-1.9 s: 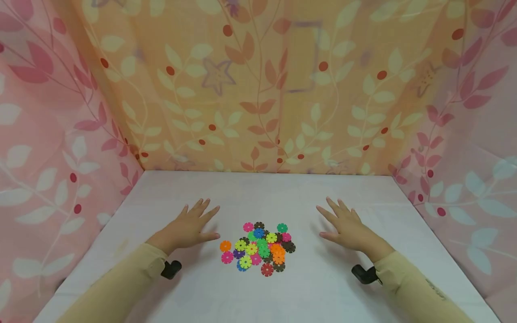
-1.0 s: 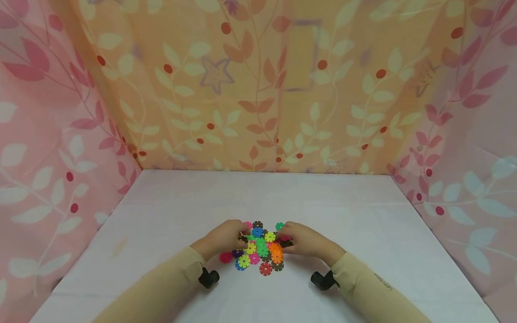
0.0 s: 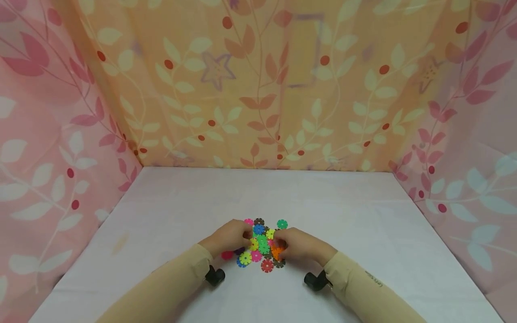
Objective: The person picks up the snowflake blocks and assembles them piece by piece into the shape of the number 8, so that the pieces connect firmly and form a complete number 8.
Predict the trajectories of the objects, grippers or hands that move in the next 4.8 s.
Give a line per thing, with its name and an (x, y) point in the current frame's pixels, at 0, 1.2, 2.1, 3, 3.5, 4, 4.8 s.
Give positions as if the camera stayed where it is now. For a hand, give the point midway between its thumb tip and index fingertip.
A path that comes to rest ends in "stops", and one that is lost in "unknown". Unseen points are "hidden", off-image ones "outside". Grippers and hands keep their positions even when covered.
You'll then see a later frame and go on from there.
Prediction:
yellow snowflake block: (254, 243) (260, 230) (258, 232) (258, 235) (260, 235) stops
orange snowflake block: (277, 250) (270, 228) (267, 230) (266, 229) (266, 232) stops
left hand: (250, 246) (258, 229) (256, 232) (256, 235) (257, 235) stops
right hand: (277, 255) (269, 232) (266, 233) (265, 232) (266, 235) (267, 234) (270, 238)

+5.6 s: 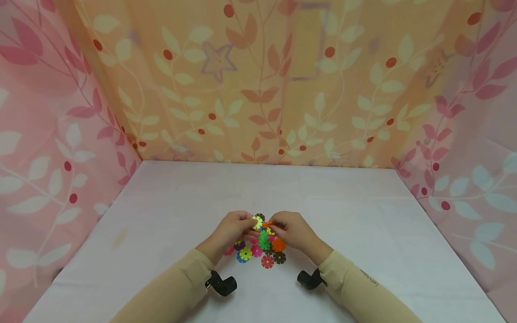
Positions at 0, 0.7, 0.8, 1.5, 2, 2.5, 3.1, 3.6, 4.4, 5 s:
yellow snowflake block: (257, 223) (258, 225) (258, 225) (262, 226) (263, 227) (263, 230) (248, 239) hidden hidden hidden
orange snowflake block: (267, 224) (267, 224) (267, 224) (270, 225) (273, 226) (272, 227) (281, 228) (279, 229) (277, 231) (277, 225)
green snowflake block: (264, 238) (264, 238) (264, 238) (264, 238) (264, 238) (264, 238) (264, 238) (265, 242) (266, 234) (268, 227)
left hand: (256, 225) (257, 228) (257, 227) (261, 227) (259, 228) (259, 229) (247, 239) (265, 246) (266, 248) (265, 228)
right hand: (267, 228) (266, 228) (267, 228) (269, 228) (270, 229) (270, 231) (281, 232) (278, 234) (278, 236) (277, 230)

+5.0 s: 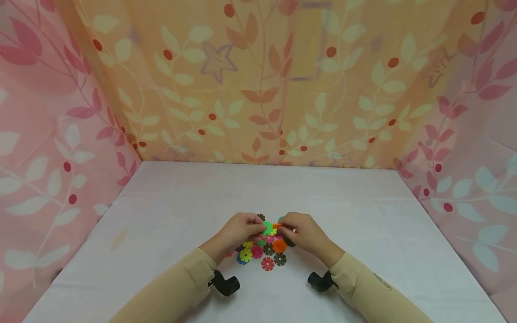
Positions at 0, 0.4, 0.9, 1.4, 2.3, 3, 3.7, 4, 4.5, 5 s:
orange snowflake block: (277, 226) (275, 227) (272, 229) (271, 225) (269, 226) (270, 228) (266, 226) stops
green snowflake block: (268, 229) (267, 229) (264, 232) (262, 231) (262, 232) (265, 234) (258, 230) (255, 228) stops
orange snowflake block: (279, 245) (279, 245) (279, 245) (279, 245) (281, 241) (280, 227) (279, 223) (277, 224) stops
right hand: (277, 232) (276, 232) (273, 235) (274, 230) (278, 242) (274, 229) stops

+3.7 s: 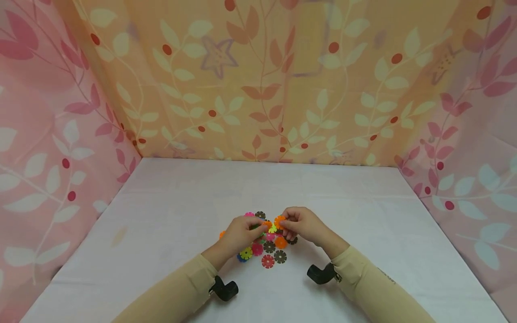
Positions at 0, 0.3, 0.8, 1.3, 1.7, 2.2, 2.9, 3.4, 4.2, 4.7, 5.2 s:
green snowflake block: (259, 229) (256, 227) (255, 225) (254, 225) (255, 225) (260, 233) (262, 233) (263, 234) (265, 237) stops

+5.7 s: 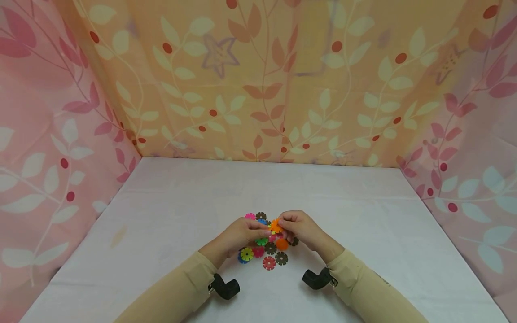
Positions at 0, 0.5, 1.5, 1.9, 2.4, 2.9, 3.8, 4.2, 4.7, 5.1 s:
orange snowflake block: hidden hidden hidden hidden (267, 229) hidden hidden (268, 220) (263, 213) (259, 214)
green snowflake block: (262, 240) (259, 239) (260, 237) (258, 233) (260, 234) (260, 239) (263, 232) (268, 231) (266, 224) (266, 223)
left hand: (271, 234) (269, 233) (268, 231) (267, 229) (267, 225) (273, 234) (263, 222) (266, 229) stops

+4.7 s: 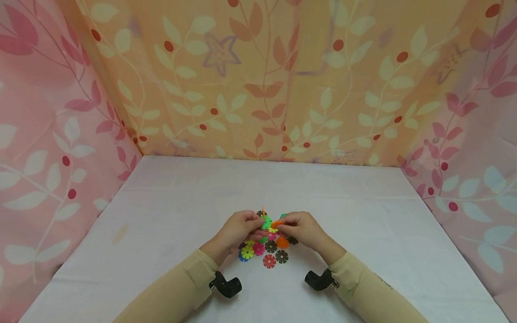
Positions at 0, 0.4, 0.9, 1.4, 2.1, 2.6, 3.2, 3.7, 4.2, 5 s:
orange snowflake block: (263, 212) (260, 212) (263, 214) (262, 210) (261, 209) (261, 212) (258, 229) (256, 244) (246, 245) hidden
green snowflake block: (267, 223) (266, 221) (266, 223) (266, 221) (264, 219) (261, 221) (262, 237) (258, 234) (253, 237) (249, 283)
orange snowflake block: (277, 224) (276, 223) (273, 227) (272, 226) (270, 225) (265, 232) (263, 227) (262, 224) (259, 230) (258, 283)
orange snowflake block: (283, 242) (283, 242) (283, 242) (283, 242) (283, 242) (283, 242) (282, 241) (283, 243) (277, 221) (277, 227)
left hand: (263, 224) (264, 226) (260, 228) (261, 226) (260, 223) (258, 224) (260, 234) (261, 228) (265, 229) (252, 290)
right hand: (276, 229) (274, 229) (274, 234) (272, 230) (268, 231) (282, 233) (282, 244) (283, 244) (275, 224) (275, 229)

